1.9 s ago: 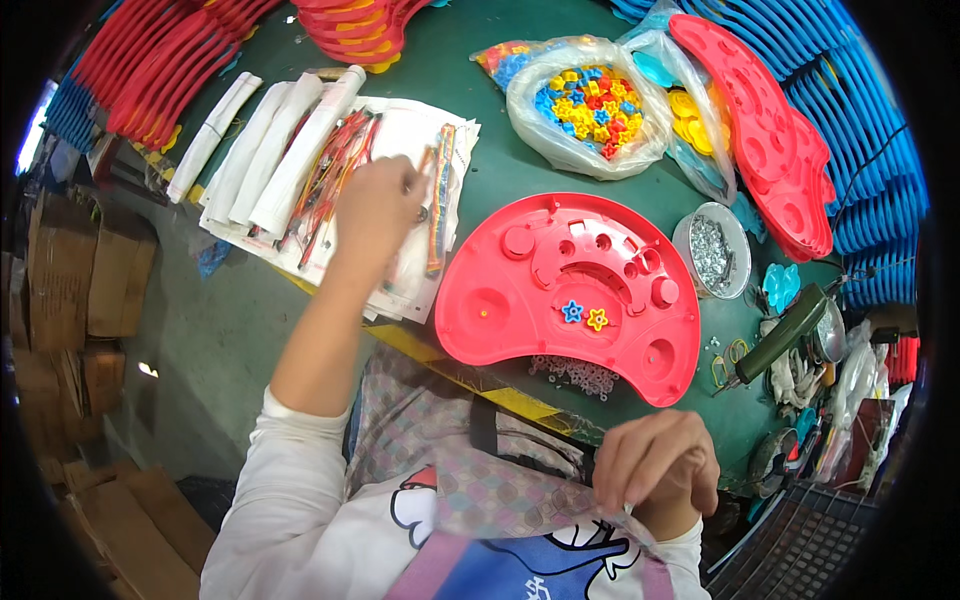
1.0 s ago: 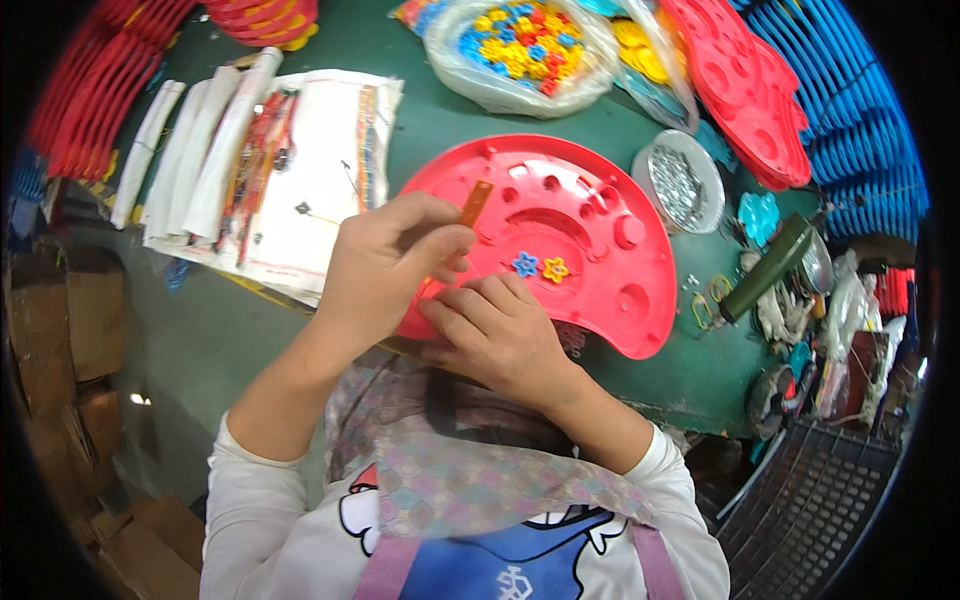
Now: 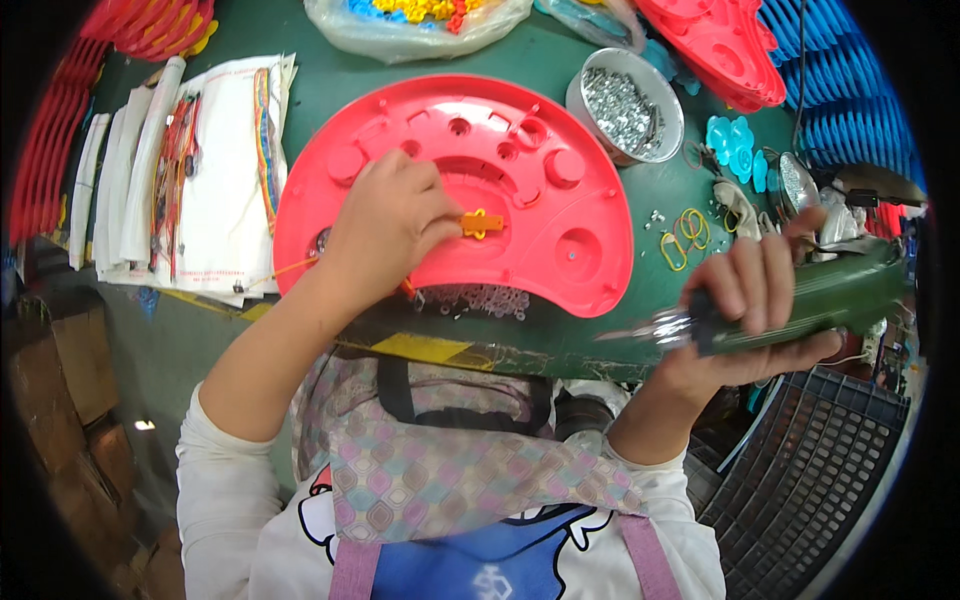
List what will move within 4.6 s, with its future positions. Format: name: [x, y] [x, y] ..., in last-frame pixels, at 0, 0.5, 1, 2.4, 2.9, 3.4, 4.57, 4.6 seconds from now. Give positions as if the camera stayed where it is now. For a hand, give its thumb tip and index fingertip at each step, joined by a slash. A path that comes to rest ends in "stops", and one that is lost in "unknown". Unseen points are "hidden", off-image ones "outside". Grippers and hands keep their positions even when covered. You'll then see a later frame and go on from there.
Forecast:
green electric screwdriver: [795, 300] [600, 349] [703, 348] [648, 218] [599, 202] [711, 249] [646, 352] [633, 349]
left hand: [450, 231]/[450, 213] [461, 224]/[459, 210] [453, 230]/[464, 215] [453, 237]/[447, 229] [456, 235]/[449, 228] [499, 248]/[490, 230] [491, 235]/[491, 214] [489, 237]/[490, 217]
right hand: [847, 352]/[813, 196] [632, 415]/[539, 232] [764, 447]/[731, 222] [678, 347]/[574, 120] [621, 324]/[522, 129] [756, 373]/[667, 133] [690, 438]/[574, 273] [673, 440]/[556, 276]

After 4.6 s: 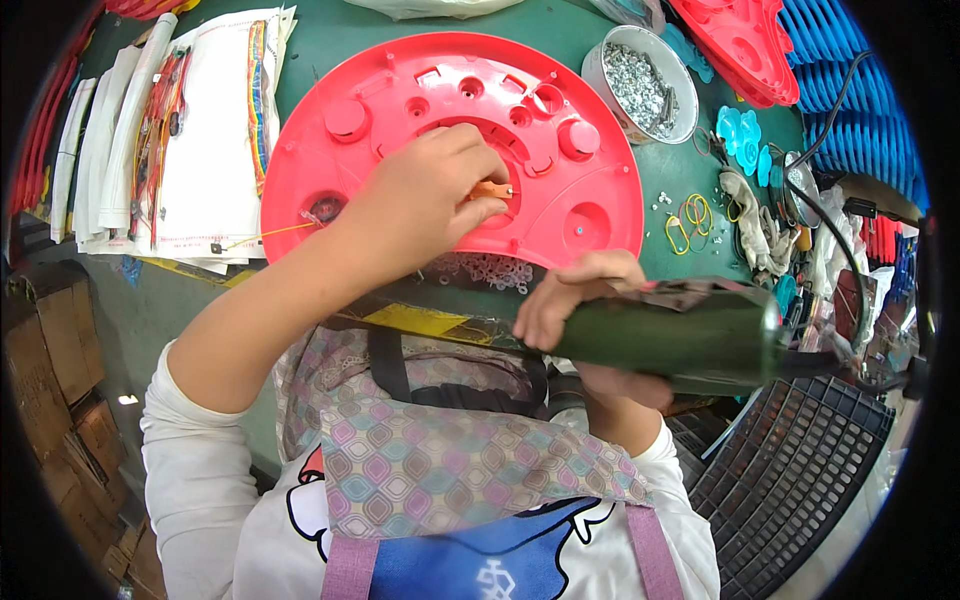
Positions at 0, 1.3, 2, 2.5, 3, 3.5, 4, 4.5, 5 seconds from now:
orange circuit board with wires and speaker: [483, 189] hidden [445, 189] [453, 195] [456, 194] [464, 189] [472, 195] [468, 193] [490, 196]
green electric screwdriver: [660, 333] [617, 155] [696, 195] [663, 192] [663, 186] [689, 199] [762, 283] [792, 294] [767, 264]
left hand: [491, 206]/[493, 184] [422, 189]/[425, 171] [420, 159]/[422, 144] [409, 128]/[394, 108] [434, 141]/[420, 107] [484, 148]/[484, 108] [533, 106]/[538, 95] [517, 106]/[535, 89] [522, 121]/[545, 96]
right hand: [685, 427]/[568, 249] [540, 258]/[471, 85] [793, 276]/[641, 39] [704, 227]/[608, 93] [704, 216]/[612, 94] [739, 235]/[651, 103] [791, 355]/[776, 206] [816, 321]/[795, 233] [792, 295]/[762, 205]

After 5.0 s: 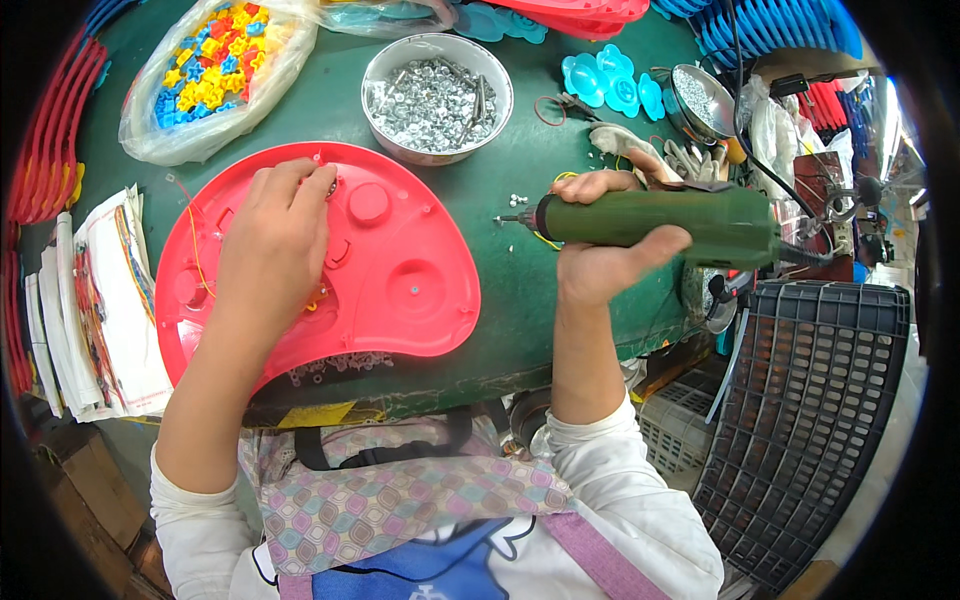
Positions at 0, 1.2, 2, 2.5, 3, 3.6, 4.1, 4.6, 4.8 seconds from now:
orange circuit board with wires and speaker: [312, 297] [283, 308] stops
green electric screwdriver: [660, 222] [591, 314] [560, 276] [325, 394] [195, 428] [193, 410] [171, 398] [618, 270] [682, 183]
left hand: [318, 209]/[327, 174] [403, 315]/[385, 302] [394, 307]/[405, 284] [288, 356]/[286, 317] [221, 385]/[195, 356] [218, 357]/[196, 326] [222, 358]/[198, 328] [202, 345]/[178, 310] [302, 216]/[303, 185]
right hand: [703, 250]/[634, 151] [621, 411]/[529, 211] [615, 386]/[465, 183] [496, 515]/[218, 247] [283, 531]/[143, 315] [247, 498]/[161, 322] [178, 481]/[156, 328] [697, 379]/[611, 114] [719, 187]/[665, 95]

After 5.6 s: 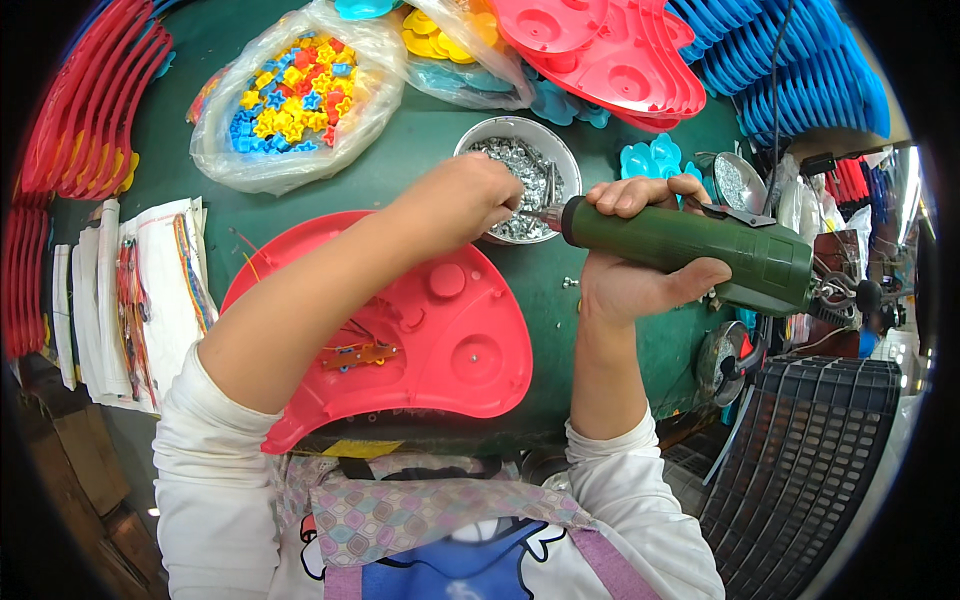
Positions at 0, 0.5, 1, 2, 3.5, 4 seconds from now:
green electric screwdriver: [690, 249] [670, 234] [696, 259] [575, 286] [562, 262] [546, 274]
left hand: [500, 217]/[503, 208] [495, 222]/[498, 214] [497, 209]/[505, 202] [398, 264]/[399, 250] [403, 268]/[403, 251] [400, 274]/[401, 256]
right hand: [732, 292]/[679, 177] [698, 251]/[642, 163] [745, 317]/[682, 172] [653, 362]/[544, 177] [651, 350]/[518, 137] [649, 363]/[507, 159]

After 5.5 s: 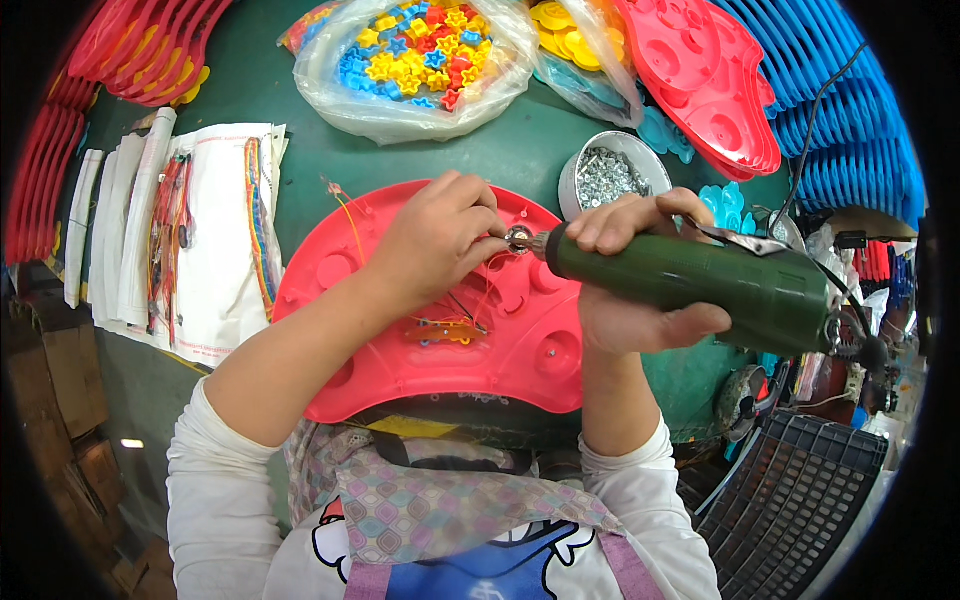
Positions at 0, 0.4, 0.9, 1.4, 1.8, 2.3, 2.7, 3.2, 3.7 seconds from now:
green electric screwdriver: [690, 280] [684, 275] [752, 337] [725, 260] [731, 275] stops
left hand: [495, 251]/[492, 233] [490, 253]/[488, 232] [487, 265]/[488, 250] [377, 256]/[388, 245] [363, 275]/[367, 264] [450, 267]/[454, 275] [413, 255]/[414, 251] [405, 283]/[384, 259] [408, 282]/[399, 269]
right hand: [733, 361]/[667, 196] [692, 347]/[608, 174] [786, 346]/[747, 295] [654, 301]/[702, 273] [444, 304]/[458, 292] [458, 303]/[458, 286] [446, 264]/[427, 240] [424, 256]/[421, 249] [468, 243]/[456, 232]

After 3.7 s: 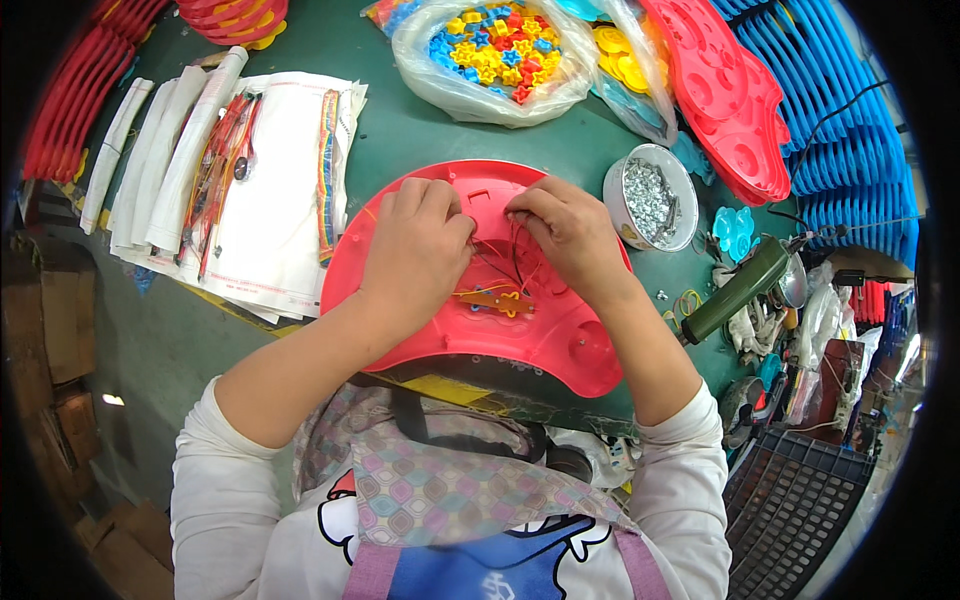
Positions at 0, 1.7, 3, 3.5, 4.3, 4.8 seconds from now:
red plastic toy tray: [483, 270] outside outside stops
yellow plastic flower: hidden hidden [600, 93] [454, 159] [368, 294] [365, 296]
yellow plastic flower: hidden hidden [618, 95] [638, 102] stops
blue plastic flower: hidden [580, 0] [580, 0] [574, 11] [564, 321] [564, 321]
left hand: [463, 248]/[459, 233] [162, 48]/[163, 28] [572, 114]/[593, 62] [469, 143]/[466, 116] [397, 266]/[402, 242] [381, 211]/[392, 177]
right hand: [522, 221]/[515, 208] [660, 207]/[672, 177] [619, 119]/[613, 107] [580, 43]/[587, 38] [646, 176]/[672, 159] [684, 180]/[686, 153]

